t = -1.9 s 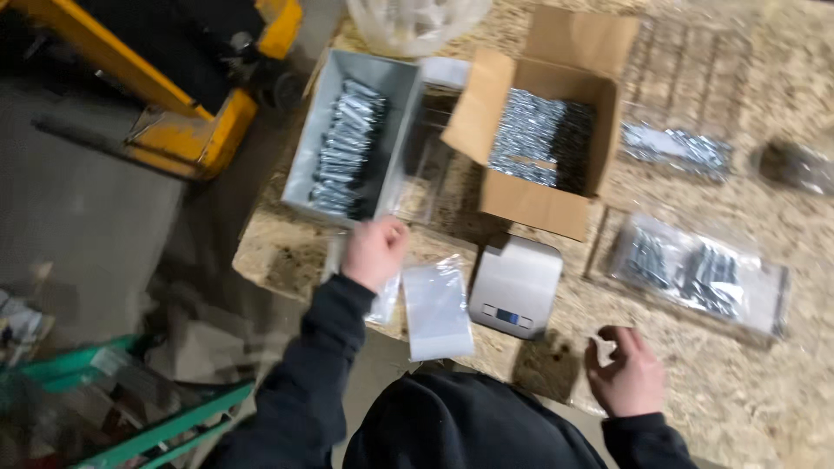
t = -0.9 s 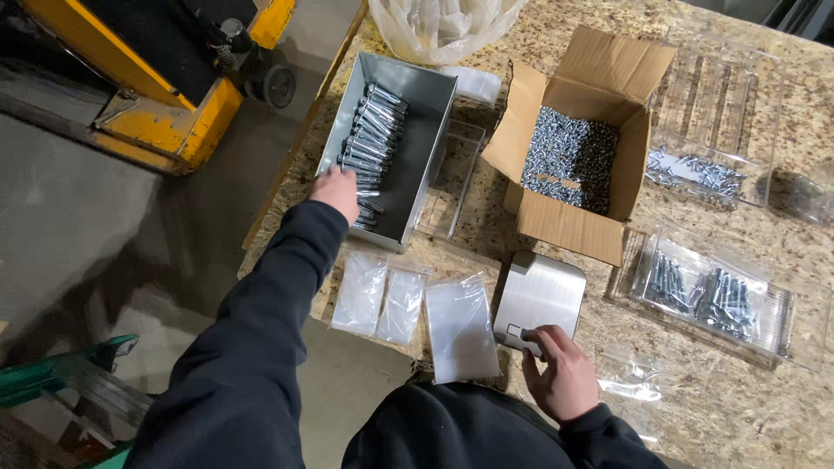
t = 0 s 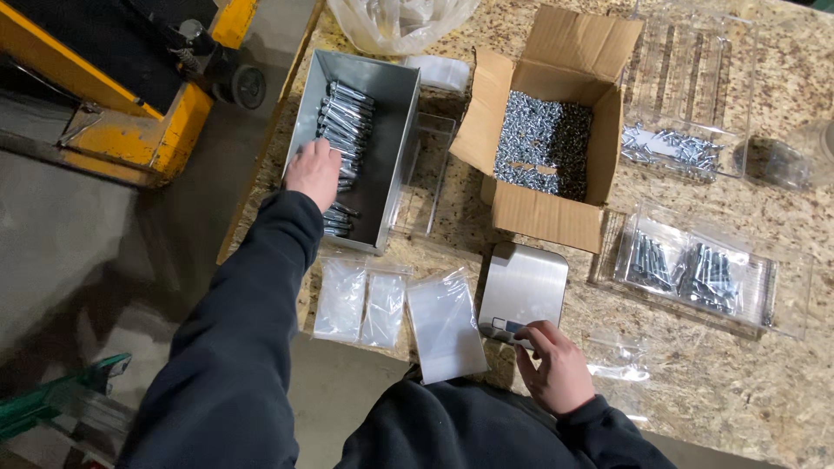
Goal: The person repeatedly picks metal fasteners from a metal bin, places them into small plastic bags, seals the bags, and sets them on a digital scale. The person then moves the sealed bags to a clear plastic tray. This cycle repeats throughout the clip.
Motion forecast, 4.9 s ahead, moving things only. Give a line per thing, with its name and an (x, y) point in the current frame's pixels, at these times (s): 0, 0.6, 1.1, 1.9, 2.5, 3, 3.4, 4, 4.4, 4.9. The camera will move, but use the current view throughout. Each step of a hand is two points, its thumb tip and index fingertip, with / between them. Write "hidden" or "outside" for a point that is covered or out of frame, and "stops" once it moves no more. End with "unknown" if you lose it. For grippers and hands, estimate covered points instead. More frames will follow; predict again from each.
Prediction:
long silver anchor bolt: hidden (460, 286) (598, 347) (689, 339) (694, 340) stops
long silver anchor bolt: hidden (459, 290) (597, 350) (686, 350) (692, 352) stops
long silver anchor bolt: hidden hidden hidden hidden hidden hidden (359, 159) (585, 328) (678, 387) (702, 371)
long silver anchor bolt: hidden hidden hidden hidden hidden hidden (357, 164) (579, 335) (672, 392) (693, 378)
left hand: (327, 164)/(330, 161) (445, 275)/(443, 274) (598, 357)/(606, 343) (409, 262)/(413, 217) (331, 141)/(330, 141) (333, 142)/(333, 139) (332, 163)/(336, 160) (564, 327)/(566, 322) (671, 381)/(670, 375) (677, 383)/(686, 371)
right hand: (519, 345)/(516, 338) (500, 319)/(503, 279) (604, 358)/(603, 345) (696, 351)/(709, 338) (653, 338)/(659, 319) (614, 344)/(614, 322) (584, 341)/(580, 325) (587, 329)/(582, 321) (671, 382)/(669, 378) (706, 368)/(712, 361)

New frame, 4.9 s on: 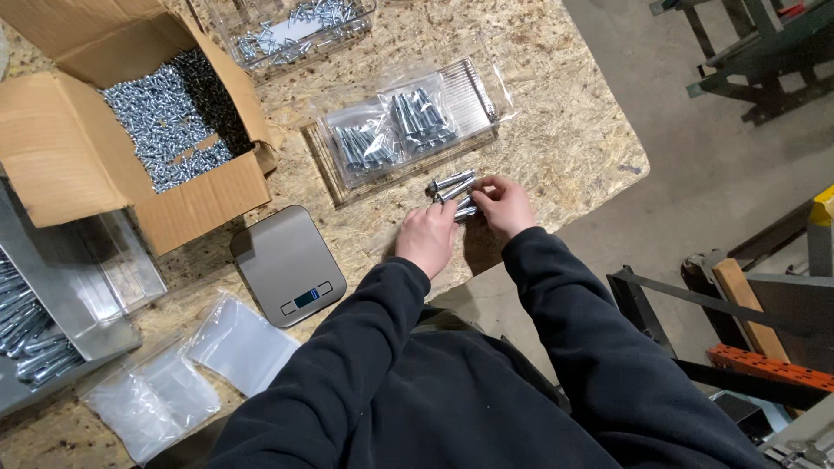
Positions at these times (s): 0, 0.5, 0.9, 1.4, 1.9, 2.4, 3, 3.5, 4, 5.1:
small clear zip bag: (423, 253) (423, 253) (423, 253) (423, 253) (423, 253) (406, 259) (399, 258) stops
long silver anchor bolt: (465, 203) (467, 200) (467, 200) (467, 200) (467, 200) (467, 200) (467, 200) (467, 200) (459, 207) (416, 214)
long silver anchor bolt: (465, 212) (445, 218) (427, 216) (436, 221) (431, 218) (408, 229) (402, 252) (394, 264) (396, 261) (392, 257)
left hand: (454, 228)/(451, 215) (421, 217)/(422, 209) (392, 224)/(399, 215) (386, 253)/(382, 238) (389, 248)/(384, 246) (386, 238)/(377, 237) (382, 229)/(383, 231) (381, 226)/(382, 224) (378, 222)/(379, 217) (381, 219)/(380, 220)
right hand: (472, 195)/(473, 185) (460, 224)/(468, 208) (445, 217)/(450, 205) (450, 209)/(460, 200) (443, 205)/(455, 198) (415, 210)/(426, 201) (409, 233)/(413, 224) (426, 249)/(408, 237) (484, 208)/(476, 198) (437, 219)/(434, 215)

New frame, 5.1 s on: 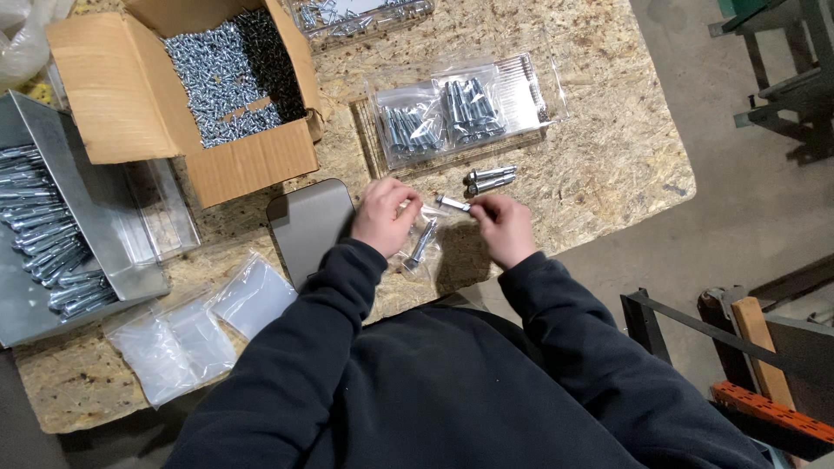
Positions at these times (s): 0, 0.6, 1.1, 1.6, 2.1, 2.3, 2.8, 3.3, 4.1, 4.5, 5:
long silver anchor bolt: (490, 185) (490, 185) (490, 185) (490, 185) (490, 185) (490, 185) (490, 185) (484, 191) (413, 216) (406, 234) hidden
long silver anchor bolt: (455, 203) (436, 196) (438, 196) (434, 200) (412, 235) (408, 230) hidden hidden hidden hidden hidden
left hand: (416, 204)/(414, 204) (407, 216)/(401, 211) (412, 213)/(404, 208) (421, 213)/(416, 203) (412, 205)/(406, 203) (412, 208)/(406, 205) (408, 208)/(403, 204) (399, 208)/(401, 202) stops
right hand: (470, 212)/(468, 208) (452, 197)/(450, 194) (456, 197)/(454, 194) (447, 195)/(441, 198) (427, 207)/(423, 220) (426, 211)/(425, 222) (433, 217)/(422, 216) (507, 197)/(496, 183) (422, 197)/(422, 204) (417, 210)/(409, 218) (494, 186)/(484, 166)

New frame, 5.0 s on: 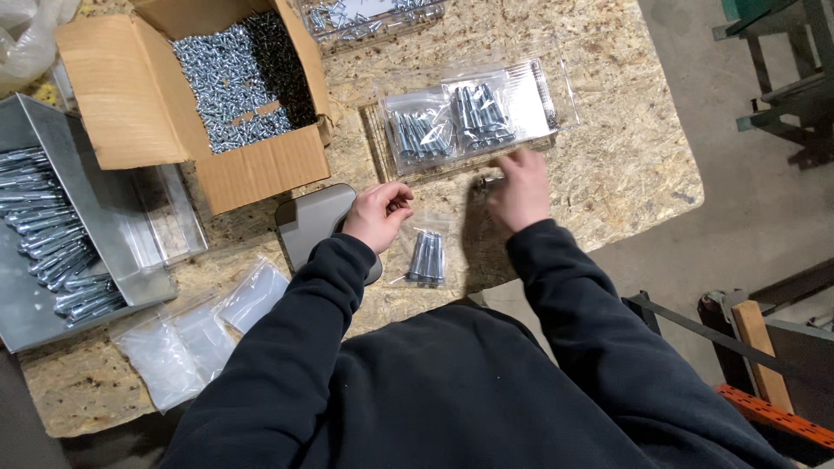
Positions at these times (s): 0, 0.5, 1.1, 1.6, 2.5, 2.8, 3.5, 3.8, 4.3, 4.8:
long silver anchor bolt: (491, 182) (447, 201) (435, 206) (434, 205) (438, 195) (420, 228) hidden hidden hidden hidden
left hand: (407, 215)/(408, 202) (420, 203)/(417, 205) (413, 203)/(413, 198) (416, 206)/(414, 202) (412, 218)/(410, 213) (414, 215)/(410, 212) (408, 218)/(401, 215) (410, 221)/(400, 219) (424, 227)/(404, 196) (416, 220)/(410, 214)
right hand: (503, 191)/(493, 170) (462, 211)/(447, 200) (440, 228)/(440, 206) (451, 206)/(446, 204) (455, 187)/(452, 186) (422, 215)/(424, 204) (427, 238)/(426, 219) (435, 230)/(444, 223) (451, 209)/(453, 194) (433, 218)/(436, 220)

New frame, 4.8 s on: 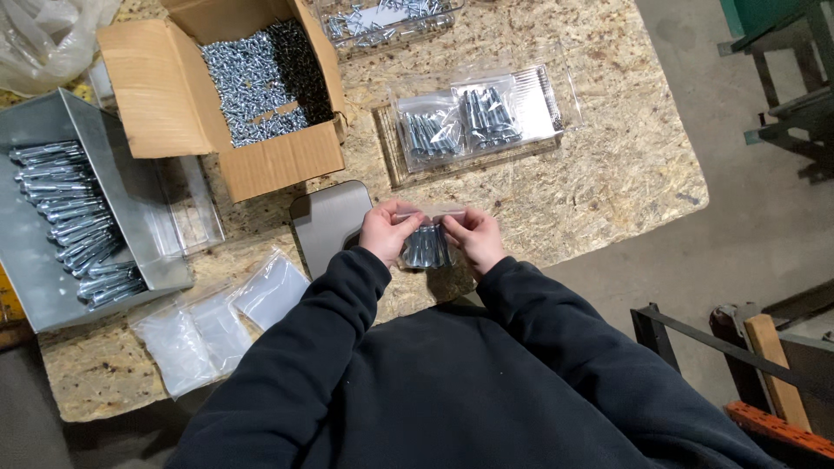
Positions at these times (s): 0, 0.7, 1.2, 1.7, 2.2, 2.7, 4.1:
left hand: (424, 215)/(418, 209) (425, 222)/(419, 214) (425, 224)/(423, 219) (426, 224)/(426, 219) (427, 219)/(428, 215) (409, 225)/(409, 222) (405, 233)/(400, 230)

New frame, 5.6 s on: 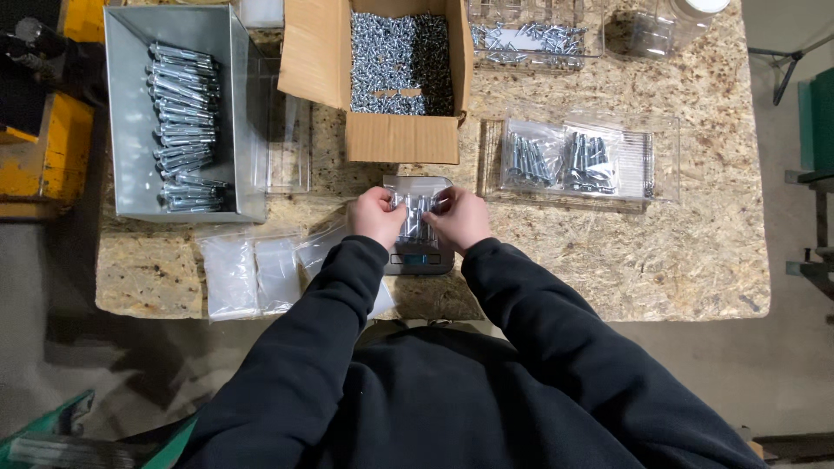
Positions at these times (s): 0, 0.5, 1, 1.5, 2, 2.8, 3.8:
small clear zip bag: (416, 214) (409, 211) (409, 211) (409, 211) (412, 212) (448, 238) (530, 148)
left hand: (403, 209)/(393, 200) (373, 214)/(360, 204) (363, 270)/(361, 260) (373, 244)/(367, 236) (394, 202)/(385, 204) (417, 219)/(415, 222) (404, 256)/(387, 233)
right hand: (423, 217)/(436, 203) (459, 210)/(471, 199) (502, 253)/(506, 243) (473, 246)/(479, 236) (421, 200)/(433, 202) (455, 235)/(469, 216) (528, 146)/(533, 136)

